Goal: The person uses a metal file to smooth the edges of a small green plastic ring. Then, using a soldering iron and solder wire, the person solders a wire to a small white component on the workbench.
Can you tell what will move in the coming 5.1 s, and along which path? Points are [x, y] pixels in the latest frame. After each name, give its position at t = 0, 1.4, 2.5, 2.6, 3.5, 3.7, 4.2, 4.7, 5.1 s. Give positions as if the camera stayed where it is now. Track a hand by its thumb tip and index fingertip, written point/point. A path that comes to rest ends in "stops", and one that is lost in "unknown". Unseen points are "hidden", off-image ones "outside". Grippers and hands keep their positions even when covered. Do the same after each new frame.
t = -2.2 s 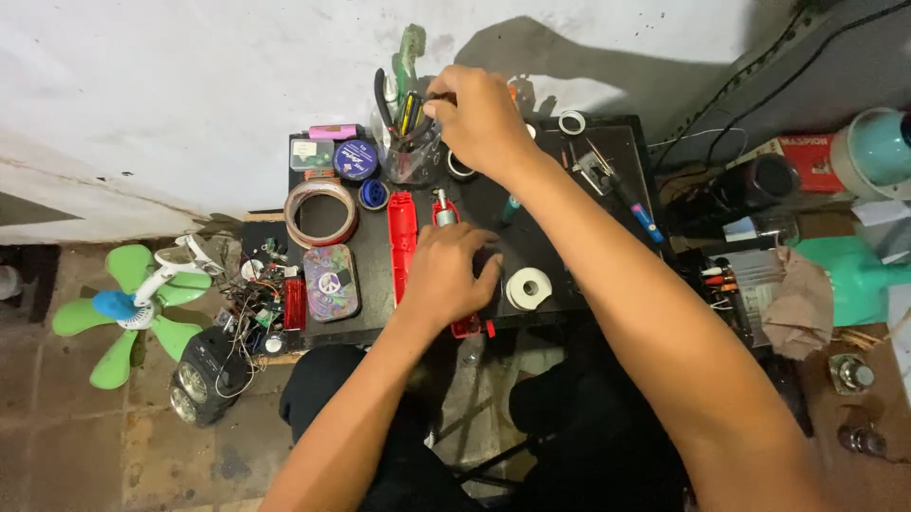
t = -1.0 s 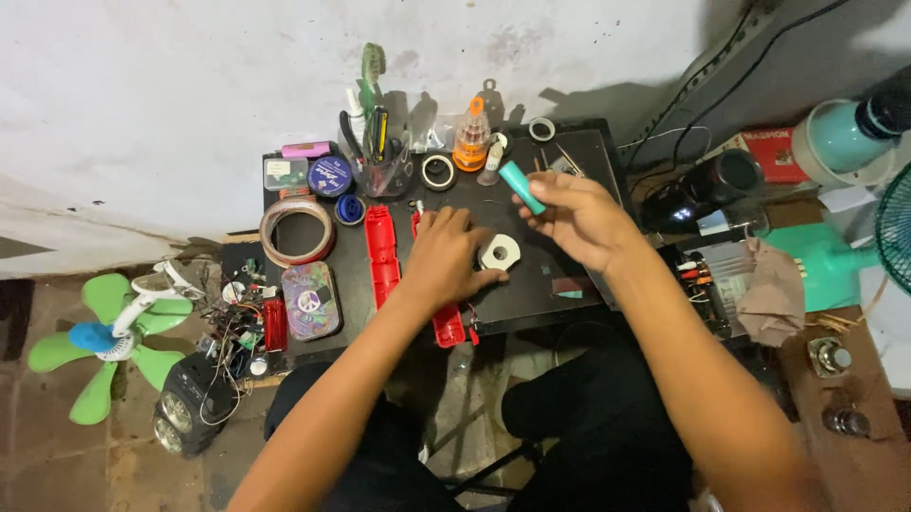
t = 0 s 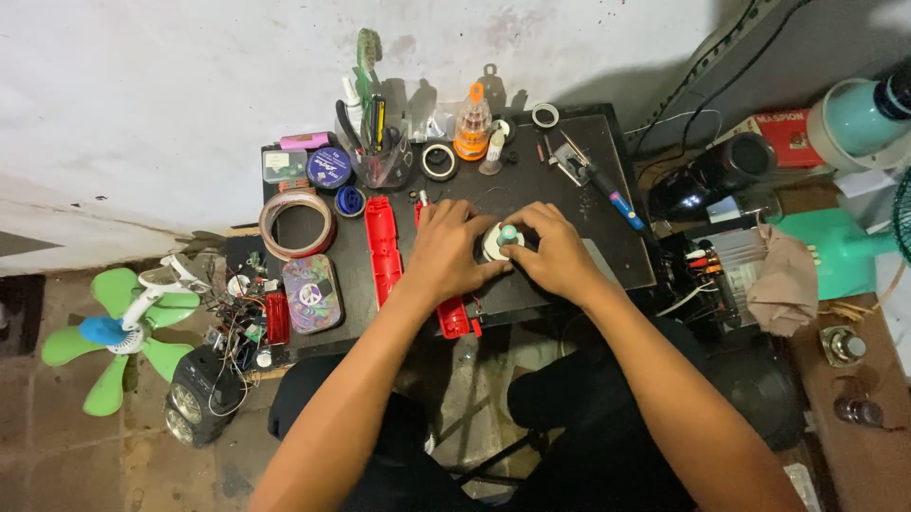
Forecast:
teal cylindrical battery: [508, 235] [505, 238] [476, 205] [474, 202] [421, 204] [408, 204] [407, 214] [410, 216] [412, 218]
flat metal blade: [599, 260] hidden [598, 240] [590, 229] [464, 256] [455, 270] [455, 281] stops
left hand: [503, 267]/[493, 224] [504, 256]/[503, 220] [477, 214]/[469, 192] [457, 202]/[478, 175] [392, 159]/[443, 218] [376, 159]/[432, 220] [374, 172]/[428, 218] [378, 172]/[430, 223] [385, 173]/[431, 224]
right hand: [506, 248]/[504, 228] [543, 226]/[532, 212] [605, 238]/[607, 224] [589, 220]/[591, 206] [443, 228]/[452, 242] [436, 236]/[443, 252] stops

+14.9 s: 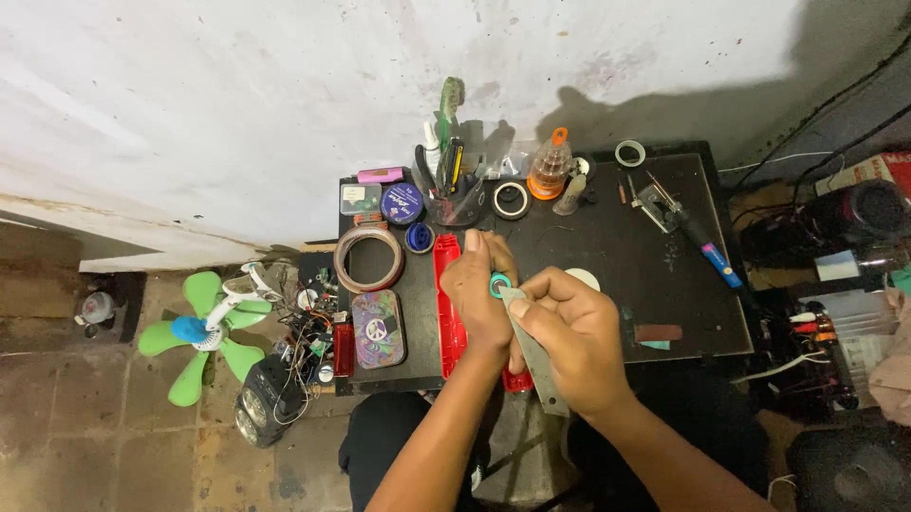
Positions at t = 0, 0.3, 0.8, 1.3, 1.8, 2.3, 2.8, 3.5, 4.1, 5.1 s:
flat metal blade: [535, 351] [542, 325] [598, 290] [589, 251] [594, 259] [586, 257] stops
right hand: [515, 307]/[505, 315] [535, 289]/[525, 281] [563, 295]/[542, 249] [555, 271]/[543, 266] [547, 276]/[540, 281] [541, 272]/[535, 282] stops

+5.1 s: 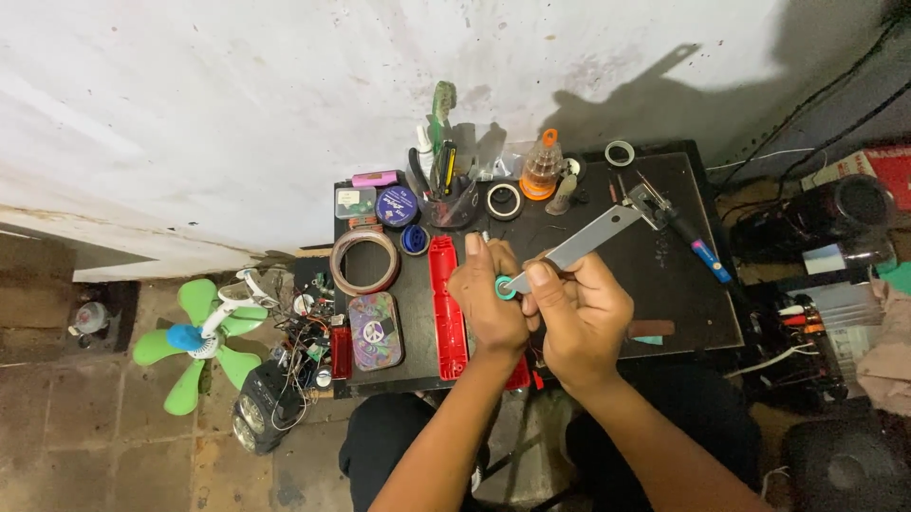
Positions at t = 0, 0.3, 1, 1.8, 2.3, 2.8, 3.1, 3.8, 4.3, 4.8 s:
flat metal blade: [576, 246] [578, 246] [583, 245] [581, 252] [583, 248] [580, 246] [582, 245] [582, 246] [581, 248] [594, 253]

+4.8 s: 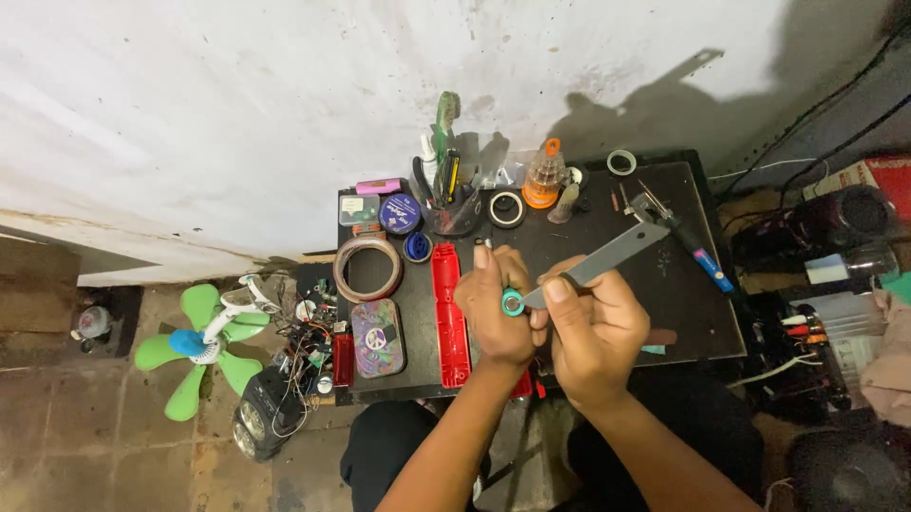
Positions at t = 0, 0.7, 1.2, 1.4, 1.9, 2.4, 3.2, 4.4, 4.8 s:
teal cylindrical battery: [512, 303] [510, 298] [498, 281] [482, 261] [583, 277] [594, 304] [582, 299] stops
flat metal blade: [596, 262] [587, 262] [664, 210] [709, 204] [673, 326] [671, 332] [675, 335] hidden hidden
blue-handled soldering iron: [692, 243] [692, 243] [692, 243] [692, 243] [692, 243] [692, 243] [690, 242] [704, 291] [752, 316]
left hand: [472, 251]/[526, 310] [472, 250]/[524, 304] [458, 236]/[519, 289] [445, 228]/[504, 276] [600, 289]/[606, 283] [596, 321]/[603, 295] [612, 319]/[606, 272] [726, 308]/[699, 287] [753, 316]/[736, 298]
right hand: [553, 279]/[543, 280] [545, 280]/[538, 283] [616, 232]/[611, 237] [672, 230]/[686, 236] [675, 308]/[673, 306] [683, 314]/[674, 318] [703, 260]/[716, 238] [731, 293]/[729, 291] [804, 361]/[743, 324]

